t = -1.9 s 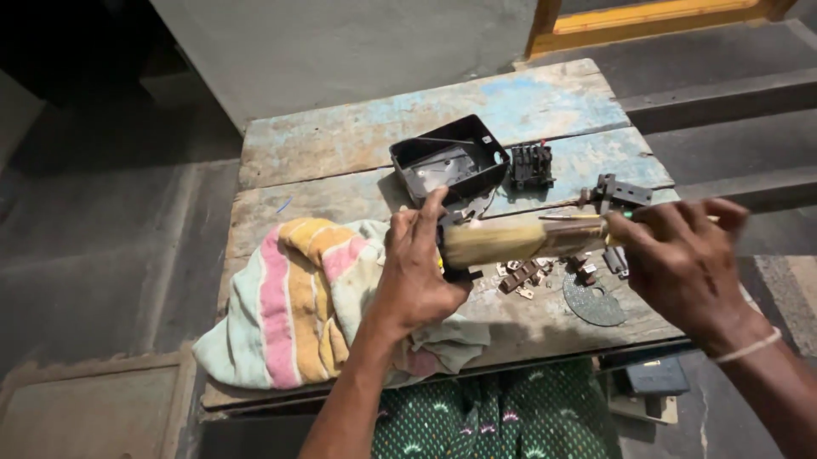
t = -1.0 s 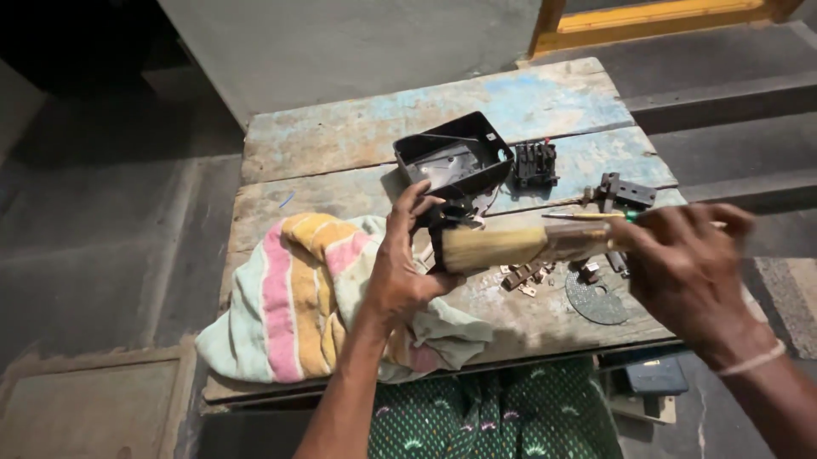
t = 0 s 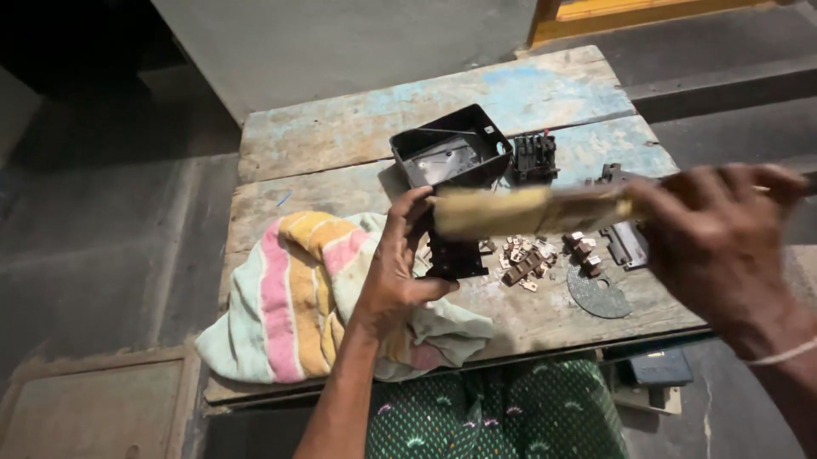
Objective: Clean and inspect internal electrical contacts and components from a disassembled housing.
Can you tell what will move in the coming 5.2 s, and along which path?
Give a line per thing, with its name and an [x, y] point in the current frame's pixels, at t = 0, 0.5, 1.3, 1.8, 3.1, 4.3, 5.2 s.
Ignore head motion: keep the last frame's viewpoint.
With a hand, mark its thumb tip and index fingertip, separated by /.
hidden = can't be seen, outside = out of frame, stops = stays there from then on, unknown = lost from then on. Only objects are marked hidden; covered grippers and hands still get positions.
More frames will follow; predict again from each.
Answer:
black finned plastic contact block: [454, 252] [450, 245] [438, 233] [439, 223] [443, 247] [445, 248] [455, 247]
wide paintbrush with yellow handle: [585, 207] [604, 204] [597, 205] [555, 238] [578, 221] [555, 238] [575, 216]
left hand: [456, 290]/[430, 189] [442, 293]/[420, 193] [444, 275]/[407, 185] [457, 274]/[417, 187] [445, 290]/[438, 206] [454, 279]/[422, 188] [464, 284]/[434, 188]
right hand: [649, 205]/[631, 189] [684, 213]/[662, 191] [652, 223]/[649, 194] [625, 230]/[599, 209] [579, 279]/[570, 266] [607, 251]/[615, 246] [611, 236]/[619, 223]

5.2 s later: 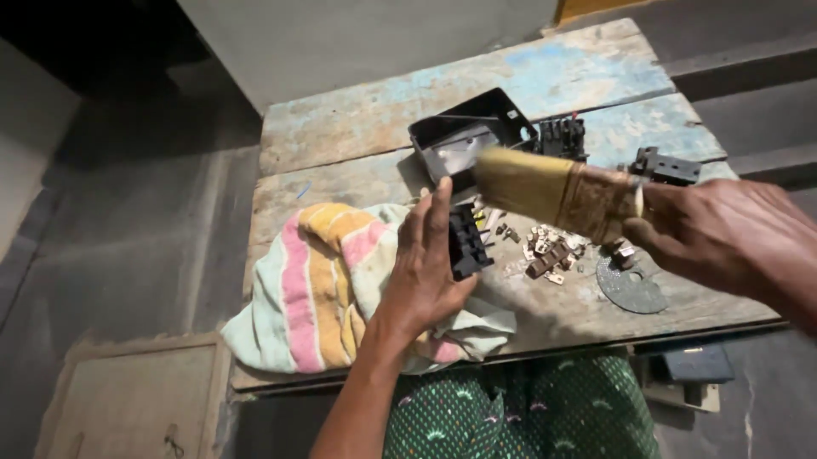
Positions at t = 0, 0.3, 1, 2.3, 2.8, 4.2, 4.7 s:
black finned plastic contact block: [466, 242] [455, 240] [459, 230] [494, 219] [496, 212] [474, 236] [460, 236]
wide paintbrush with yellow handle: [597, 204] [589, 253] [647, 171] [543, 189] stops
left hand: [478, 279]/[441, 182] [470, 270]/[428, 181] [485, 265]/[411, 173] [468, 224]/[449, 184] [457, 216]/[467, 181] [446, 225]/[452, 217] [442, 224]/[441, 215]
right hand: [637, 225]/[647, 210] [632, 279]/[659, 280] [686, 202]/[707, 202] [549, 194]/[543, 193] [540, 211]/[535, 200] [539, 248]/[518, 258] [550, 247]/[537, 257]

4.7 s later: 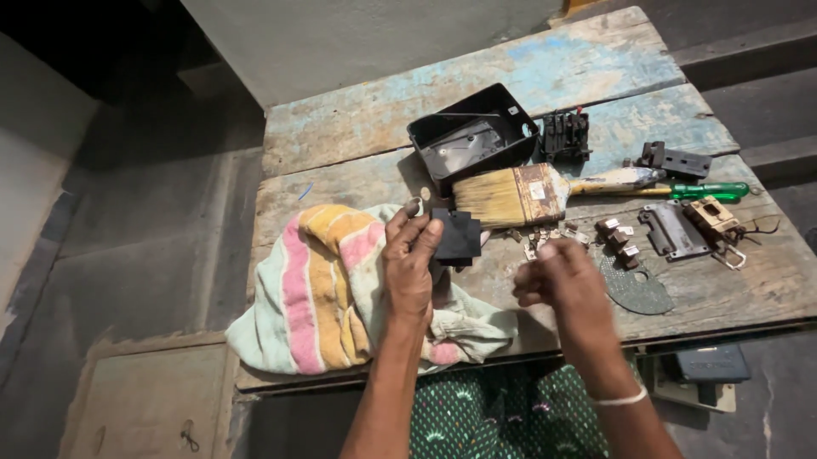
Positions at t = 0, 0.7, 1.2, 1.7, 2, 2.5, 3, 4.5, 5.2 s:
black finned plastic contact block: [456, 237] [452, 249] [456, 254] [465, 251] [467, 242] [466, 248] [451, 244] [470, 242] [451, 251]
left hand: [437, 226]/[437, 216] [448, 231]/[448, 219] [446, 232]/[449, 231] [457, 231]/[466, 237] [439, 223]/[446, 223] [451, 233]/[454, 233] [451, 233]/[425, 210] [455, 215]/[451, 207] [444, 215]/[445, 204]
right hand: [547, 248]/[535, 259] [467, 252]/[474, 221] [470, 249]/[473, 223] [487, 229]/[495, 230] [540, 231]/[529, 223] [497, 218]/[500, 207] [481, 241]/[484, 220] [502, 211]/[506, 205] [465, 254]/[471, 238]

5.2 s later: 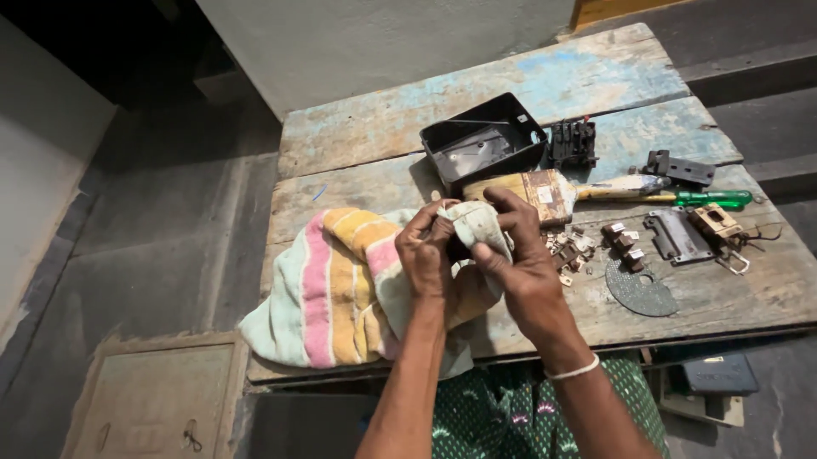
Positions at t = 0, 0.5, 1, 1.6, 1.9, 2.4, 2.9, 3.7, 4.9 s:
black finned plastic contact block: [458, 249] [479, 250] [462, 253] [471, 250] [467, 238] [463, 239] [460, 233] [490, 236] [490, 228]
left hand: [452, 214]/[453, 204] [459, 221]/[458, 214] [448, 224]/[452, 211] [449, 223]/[447, 214] [431, 213]/[436, 207] [435, 215]/[437, 208] [431, 215]/[433, 210] [472, 215]/[473, 209] [457, 196]/[476, 196]
right hand: [473, 249]/[478, 233] [505, 213]/[506, 197] [479, 228]/[483, 220] [486, 222]/[491, 218] [540, 228]/[530, 230] [497, 226]/[504, 232] [494, 260]/[501, 274] [518, 257]/[529, 271] [590, 242]/[561, 218]

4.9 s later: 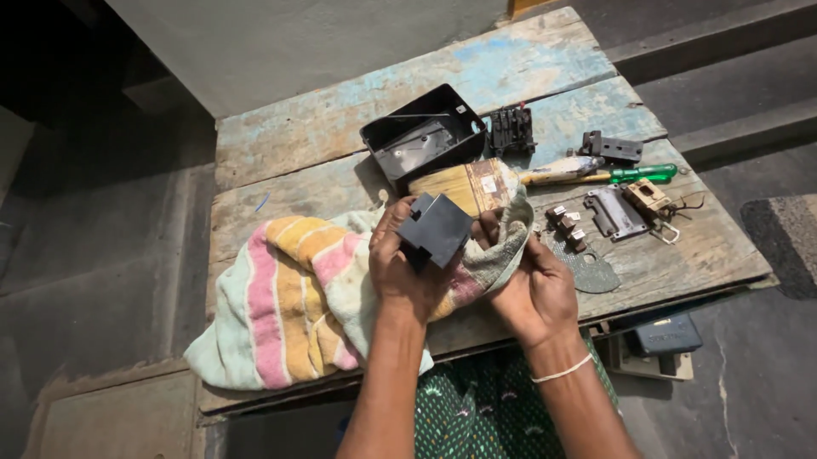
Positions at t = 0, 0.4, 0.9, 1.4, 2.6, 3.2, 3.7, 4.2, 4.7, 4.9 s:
black finned plastic contact block: [434, 231] [447, 231] [447, 234] [439, 239] [440, 242] [443, 241] [452, 243] [436, 244] [429, 242] [430, 240]
left hand: [397, 202]/[417, 200] [408, 207]/[423, 202] [407, 213]/[419, 205] [427, 225]/[425, 213] [437, 219]/[431, 212] [431, 220]/[428, 216] [435, 220]/[430, 213] [396, 220]/[408, 216] [410, 217]/[415, 216] [416, 218]/[417, 213]
right hand: [533, 235]/[504, 214] [543, 227]/[523, 213] [533, 251]/[504, 237] [479, 241]/[483, 227] [479, 230]/[487, 217] [482, 249]/[494, 232] [478, 245]/[485, 242] [523, 249]/[510, 242] [471, 233]/[474, 235] [461, 245]/[466, 246]

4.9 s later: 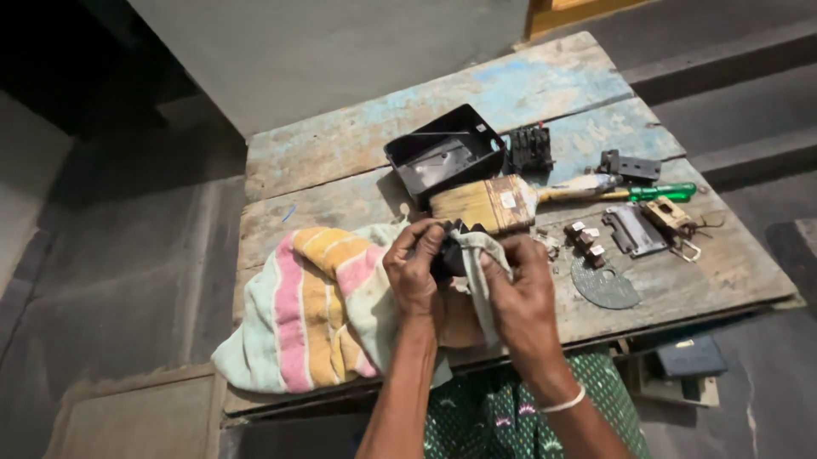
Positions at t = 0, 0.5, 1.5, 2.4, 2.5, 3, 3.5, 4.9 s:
black finned plastic contact block: [451, 251] [455, 253] [485, 261] [462, 250] [458, 253] [470, 248] [470, 243] [459, 246]
left hand: [438, 229]/[438, 224] [426, 229]/[433, 224] [471, 230]/[476, 212] [437, 226]/[439, 213] [441, 225]/[444, 215] [442, 220]/[448, 218] [442, 229]/[453, 221] [434, 239]/[447, 225]
right hand: [483, 256]/[487, 257] [567, 253]/[549, 251] [523, 244]/[514, 234] [494, 251]/[485, 239] [495, 249]/[486, 241] [489, 261]/[492, 223] [481, 270]/[501, 215] [480, 268]/[488, 224]

